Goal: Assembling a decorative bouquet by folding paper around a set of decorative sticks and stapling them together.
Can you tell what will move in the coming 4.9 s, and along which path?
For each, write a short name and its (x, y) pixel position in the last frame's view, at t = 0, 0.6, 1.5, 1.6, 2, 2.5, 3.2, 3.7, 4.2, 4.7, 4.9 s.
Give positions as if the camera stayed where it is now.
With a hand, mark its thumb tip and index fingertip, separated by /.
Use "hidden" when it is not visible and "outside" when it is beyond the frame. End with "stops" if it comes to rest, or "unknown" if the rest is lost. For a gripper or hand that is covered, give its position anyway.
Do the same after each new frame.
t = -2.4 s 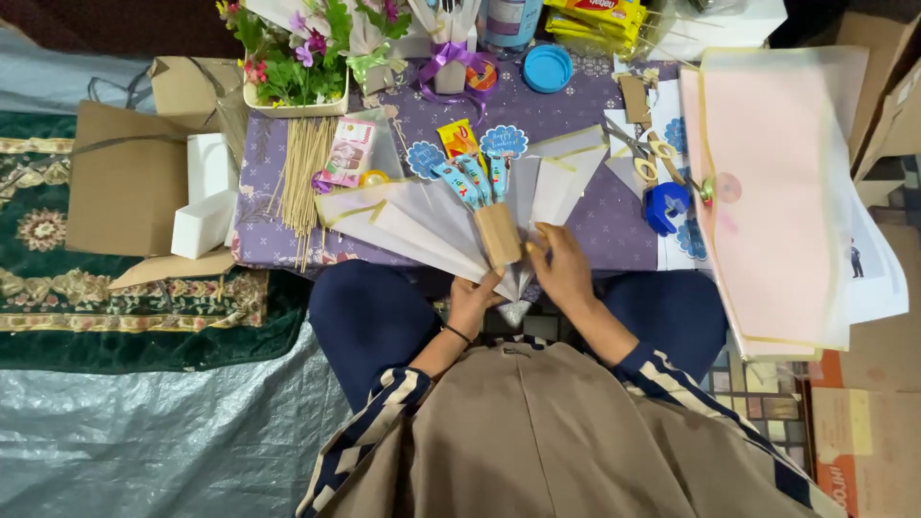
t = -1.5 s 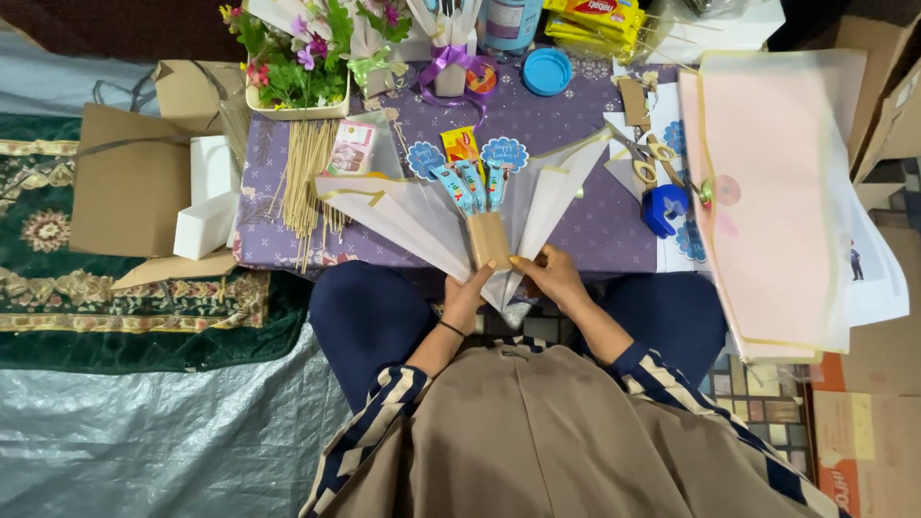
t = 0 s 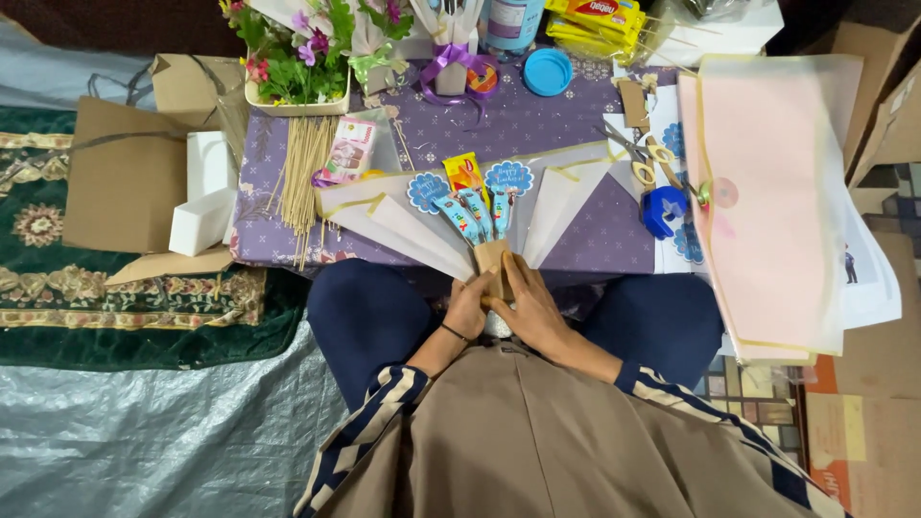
snack bouquet with blue tags and cardboard base: (479, 223) (475, 209) (507, 219) (510, 210) (510, 212) (512, 214) (527, 200) (526, 194) (532, 191) (521, 188) (501, 196)
folded white gold-edged wrapping paper: (485, 230) (476, 220) (505, 216) (508, 207) (506, 201) (511, 201) (517, 185) stops
left hand: (492, 272)/(478, 260) (476, 270)/(469, 261) (503, 273)/(491, 249) (505, 277)/(497, 249) (511, 290)/(502, 245) (509, 294)/(502, 248) (466, 235)/(474, 209) (450, 223)/(454, 200) (479, 230)/(472, 206) (519, 269)/(475, 240) (505, 268)/(469, 245)
right hand: (493, 301)/(507, 252) (526, 271)/(560, 247) (518, 251)/(531, 234) (521, 257)/(536, 229) (521, 277)/(538, 230) (517, 277)/(538, 227) (525, 261)/(544, 225) (529, 265)/(545, 223) (527, 260)/(550, 213) (524, 237)/(541, 215) (540, 217)/(548, 206)

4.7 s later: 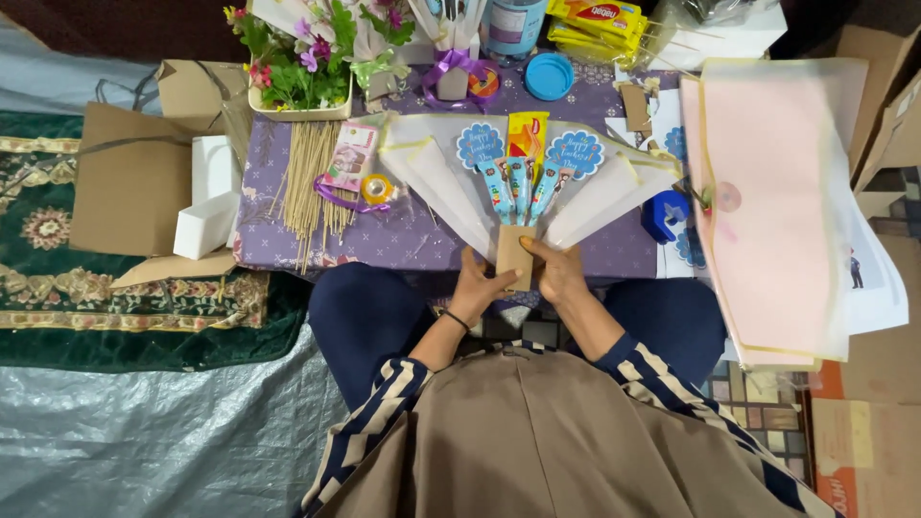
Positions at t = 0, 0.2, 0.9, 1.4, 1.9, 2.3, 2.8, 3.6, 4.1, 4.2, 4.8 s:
snack bouquet with blue tags and cardboard base: (521, 194) (501, 202) (379, 174) (379, 176) (381, 172) stops
folded white gold-edged wrapping paper: (521, 184) (518, 185) (520, 178) (539, 187) (534, 193) (535, 198) (545, 189) (536, 192) (536, 183) stops
left hand: (519, 274)/(475, 246) (505, 274)/(469, 251) (417, 229)/(393, 224) (414, 231)/(375, 224) (409, 233)/(375, 228) (501, 253)/(489, 239) (508, 242)/(512, 212) (500, 237)/(500, 210) (533, 262)/(530, 234) (532, 261)/(529, 234) (529, 256)/(527, 232)
right hand: (523, 242)/(541, 221) (539, 223)/(547, 213) (558, 210)/(556, 214) (573, 236)/(576, 234) (563, 245)/(562, 248) (562, 254)/(565, 253) (593, 241)/(606, 235) (591, 243)/(603, 240) (585, 229)/(601, 225) (587, 222)/(602, 218) (583, 215)/(603, 210)

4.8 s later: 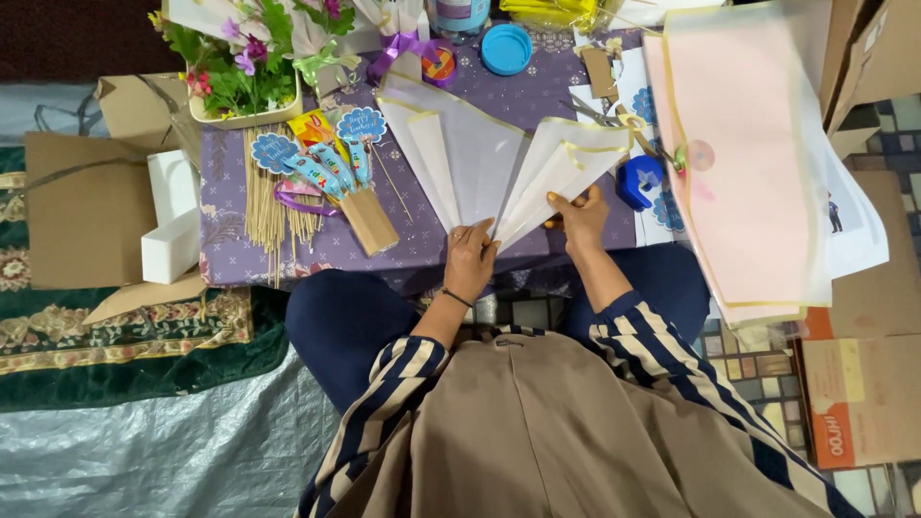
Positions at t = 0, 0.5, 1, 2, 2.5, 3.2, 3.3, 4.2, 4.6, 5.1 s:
folded white gold-edged wrapping paper: (494, 168) (490, 166) (488, 167) (489, 164) (488, 169) (491, 156) (493, 155) (517, 149) (521, 158) (528, 160)
left hand: (499, 245)/(493, 220) (494, 241)/(495, 225) (496, 243)/(497, 222) (498, 247)/(505, 225) (454, 230)/(442, 202) (476, 238)/(464, 196) (475, 242)/(468, 200) (476, 202)/(482, 169) (475, 204)/(480, 175) (479, 209)/(486, 181)
right hand: (551, 194)/(572, 185) (551, 204)/(559, 178) (503, 225)/(506, 196) (511, 218)/(504, 198) (501, 228)/(498, 197) (486, 243)/(496, 193) (486, 243)/(494, 192) (487, 246)/(493, 197) (490, 247)/(498, 185) (486, 249)/(492, 187)

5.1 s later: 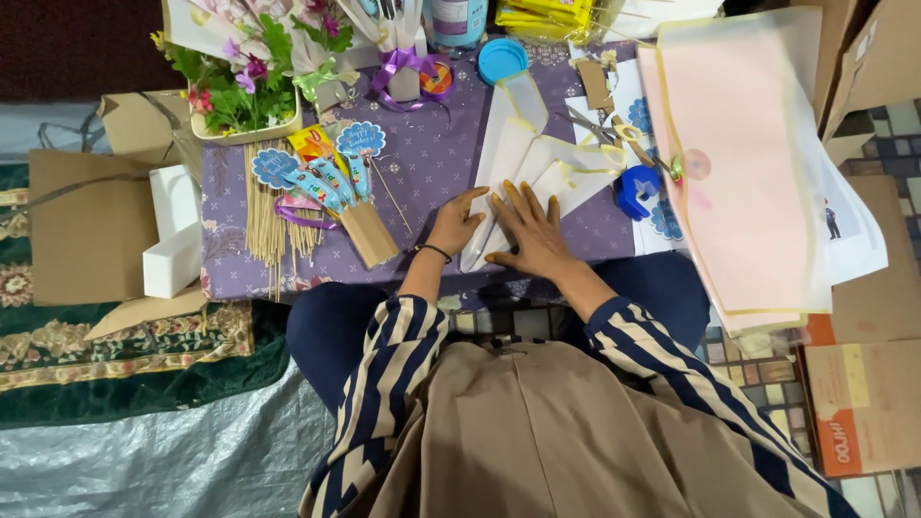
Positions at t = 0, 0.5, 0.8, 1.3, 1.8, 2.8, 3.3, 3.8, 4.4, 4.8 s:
folded white gold-edged wrapping paper: (528, 171) (530, 173) (528, 175) (510, 174) (504, 172) (489, 181) stops
left hand: (481, 220)/(487, 192) (490, 231)/(497, 203) (501, 248)/(491, 215) (502, 259)/(494, 224) (478, 243)/(480, 226) (478, 249)/(453, 224) (468, 244)/(461, 235) (465, 240)/(463, 229) (488, 256)/(471, 241) (494, 263)/(475, 248)
right hand: (488, 259)/(493, 198) (488, 259)/(494, 202) (496, 256)/(498, 199) (510, 232)/(496, 198) (501, 225)/(492, 201) (506, 255)/(499, 233) (484, 253)/(481, 233) (481, 245)/(485, 232) (482, 244)/(485, 230) (484, 242)/(480, 205)

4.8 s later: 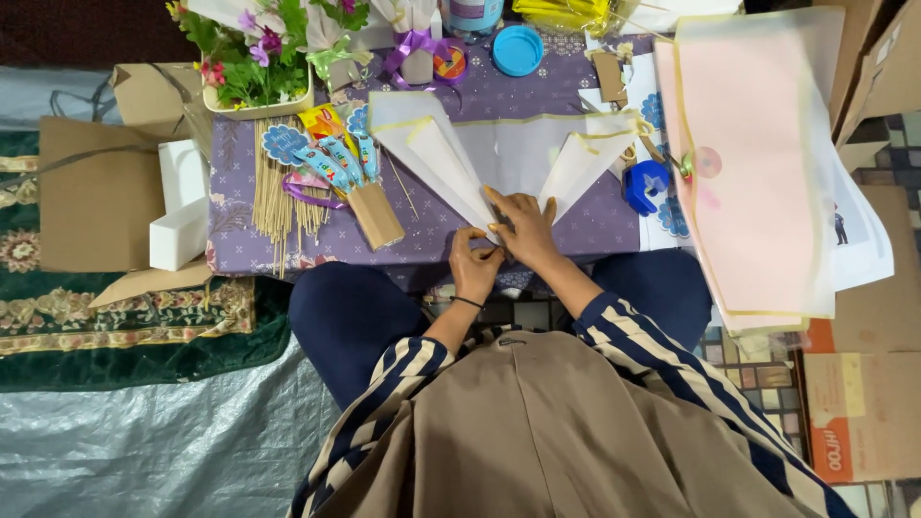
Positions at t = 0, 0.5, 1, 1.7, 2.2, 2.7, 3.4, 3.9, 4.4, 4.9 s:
left hand: (499, 250)/(481, 235) (497, 248)/(486, 234) (482, 211)/(482, 181) (495, 221)/(480, 180) (502, 230)/(481, 179) (504, 233)/(501, 188) (509, 238)/(498, 187) (508, 238)/(503, 189) (511, 245)/(504, 189) (508, 249)/(503, 190)
right hand: (491, 228)/(488, 191) (494, 233)/(483, 202) (493, 230)/(485, 206) (504, 261)/(501, 237) (523, 248)/(523, 234) (538, 217)/(546, 225) (530, 214)/(538, 218) (521, 228)/(529, 229) (524, 224)/(534, 219) (517, 226)/(531, 210)

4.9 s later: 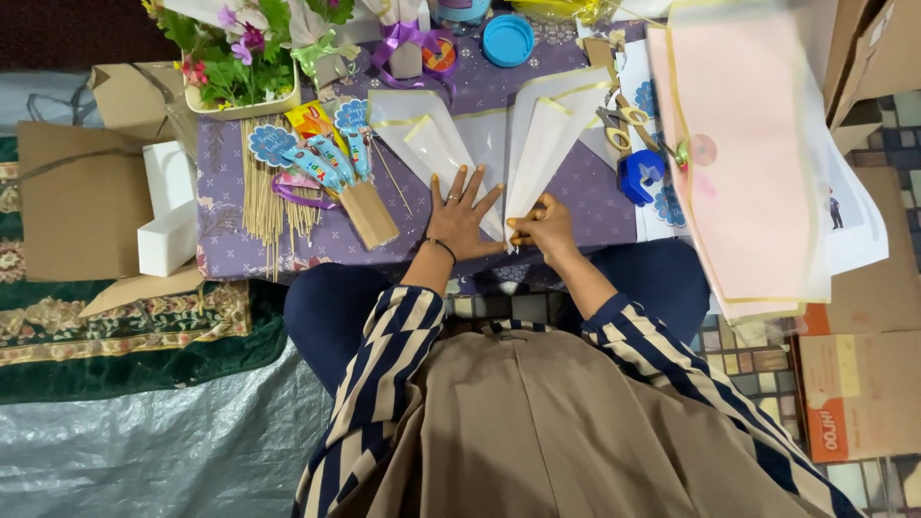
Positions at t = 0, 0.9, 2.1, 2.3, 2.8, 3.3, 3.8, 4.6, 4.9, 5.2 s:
left hand: (505, 245)/(498, 186) (510, 238)/(498, 184) (507, 233)/(509, 187) (508, 233)/(510, 191) (510, 238)/(505, 200) (507, 236)/(508, 196) (505, 236)/(507, 196) (505, 236)/(508, 196) (504, 237)/(509, 198) (513, 244)/(521, 205)
right hand: (513, 221)/(527, 204) (523, 194)/(531, 195) (528, 191)/(566, 161) (535, 188)/(574, 148) (495, 187)/(493, 152) (489, 160)/(493, 125) (495, 158)/(490, 129) (506, 115)/(506, 99) (510, 117)/(514, 107) (527, 125)/(528, 108)

